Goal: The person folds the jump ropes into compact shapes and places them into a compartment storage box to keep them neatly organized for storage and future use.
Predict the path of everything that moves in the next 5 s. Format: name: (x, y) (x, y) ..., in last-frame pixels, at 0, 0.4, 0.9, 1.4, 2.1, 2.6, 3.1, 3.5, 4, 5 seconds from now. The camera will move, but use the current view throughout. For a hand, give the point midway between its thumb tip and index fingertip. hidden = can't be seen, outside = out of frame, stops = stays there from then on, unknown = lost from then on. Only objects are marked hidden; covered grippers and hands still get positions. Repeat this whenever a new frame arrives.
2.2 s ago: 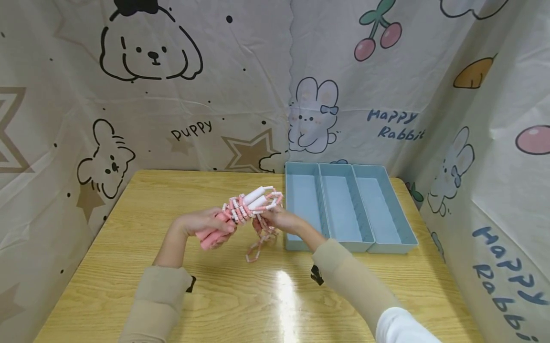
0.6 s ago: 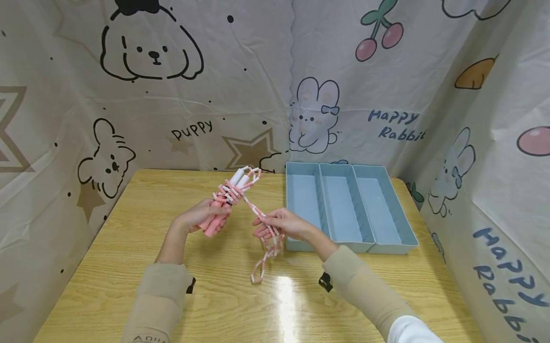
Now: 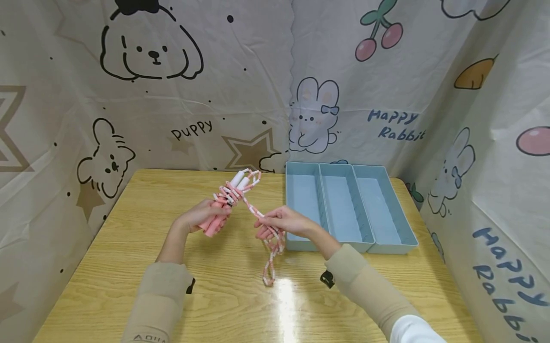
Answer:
pink and white beaded jump rope: (229, 195) (235, 202) (238, 212) (239, 220) (244, 228) (248, 233) (249, 236) (249, 234) (242, 221) (227, 201)
left hand: (231, 213) (234, 219) (232, 230) (230, 237) (234, 245) (237, 249) (237, 251) (236, 250) (231, 241) (224, 220)
right hand: (258, 223) (258, 224) (257, 222) (258, 217) (259, 216) (257, 213) (254, 213) (252, 213) (249, 212) (248, 224)

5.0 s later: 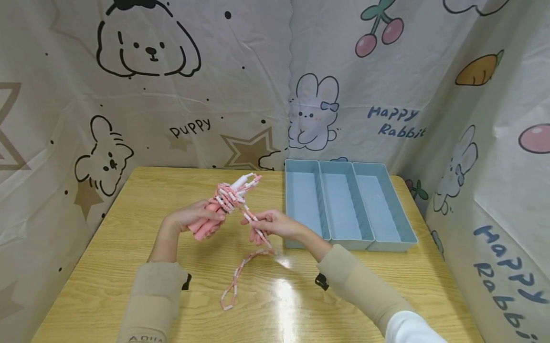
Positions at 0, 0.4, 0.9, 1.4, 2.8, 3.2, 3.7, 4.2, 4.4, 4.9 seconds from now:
pink and white beaded jump rope: (226, 199) (227, 198) (230, 199) (234, 200) (237, 221) stops
left hand: (223, 218) (225, 218) (227, 218) (230, 218) (227, 238) (228, 240) stops
right hand: (247, 222) (248, 223) (250, 223) (249, 220) (254, 212) (251, 210) (251, 209) (250, 209) (250, 210) (249, 204)

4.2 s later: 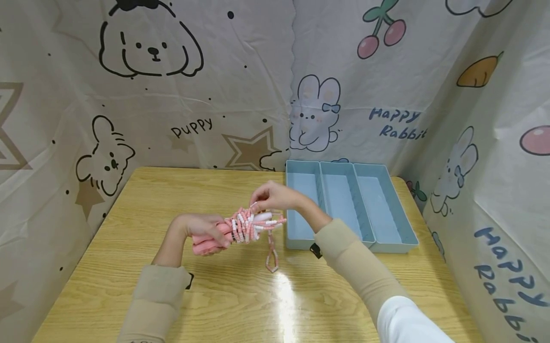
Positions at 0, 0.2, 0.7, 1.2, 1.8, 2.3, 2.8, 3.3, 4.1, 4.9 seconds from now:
pink and white beaded jump rope: (241, 227) (240, 227) (242, 223) (241, 206) (239, 191) (234, 188) (234, 188) (237, 192) (242, 205) (242, 215)
left hand: (227, 244) (227, 245) (227, 243) (232, 228) (237, 213) (235, 210) (234, 210) (236, 213) (236, 225) (233, 233)
right hand: (251, 210) (251, 211) (251, 205) (256, 201) (250, 209) (247, 215) (247, 219) (245, 222) (248, 225) (251, 219)

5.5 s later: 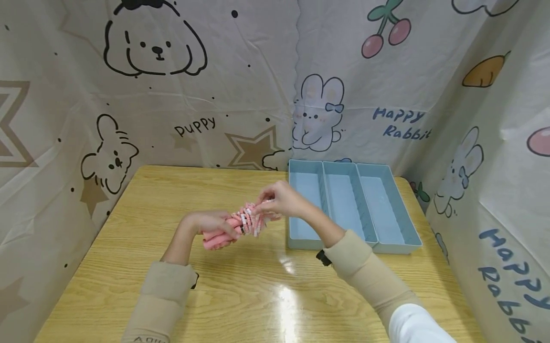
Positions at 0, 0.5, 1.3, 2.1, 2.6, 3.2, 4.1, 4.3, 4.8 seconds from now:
pink and white beaded jump rope: (247, 220) (251, 226) (250, 225) (246, 209) stops
right hand: (256, 210) (260, 208) (266, 205) (265, 207) (263, 210) (264, 211) (267, 206) (273, 199) (273, 192)

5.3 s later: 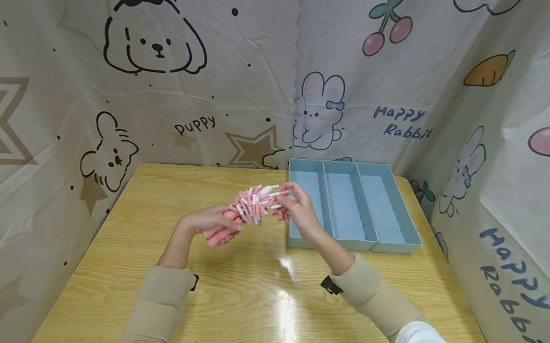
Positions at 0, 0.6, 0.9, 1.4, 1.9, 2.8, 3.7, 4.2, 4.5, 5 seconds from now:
pink and white beaded jump rope: (249, 206) (248, 203) (248, 204) (250, 203) (250, 200) (251, 197) (252, 198) (253, 198) stops
left hand: (238, 230) (239, 226) (239, 228) (242, 225) (242, 224) (244, 221) (246, 222) (247, 222) (248, 223) (252, 219)
right hand: (277, 194) (273, 195) (276, 194) (279, 187) (275, 192) (285, 187) (280, 193) (281, 192) (283, 190) (292, 187)

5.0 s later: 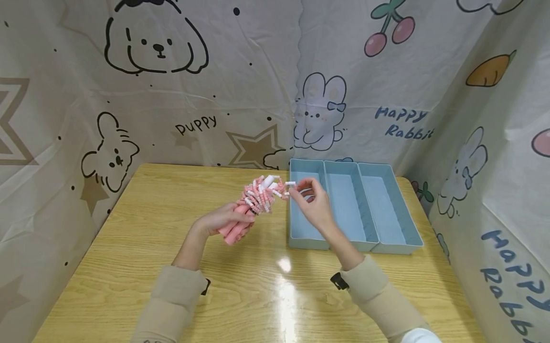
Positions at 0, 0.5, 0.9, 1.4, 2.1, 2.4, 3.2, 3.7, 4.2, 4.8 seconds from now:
pink and white beaded jump rope: (258, 196) (263, 188) (271, 186) (283, 185) (299, 184) (304, 186) (310, 192) (309, 196) (309, 200) (308, 201)
left hand: (253, 220) (265, 209) (276, 207) (291, 204) (306, 202) (311, 203) (317, 207) (318, 210) (317, 213) (312, 212)
right hand: (293, 188) (316, 189) (328, 193) (331, 204) (330, 212) stops

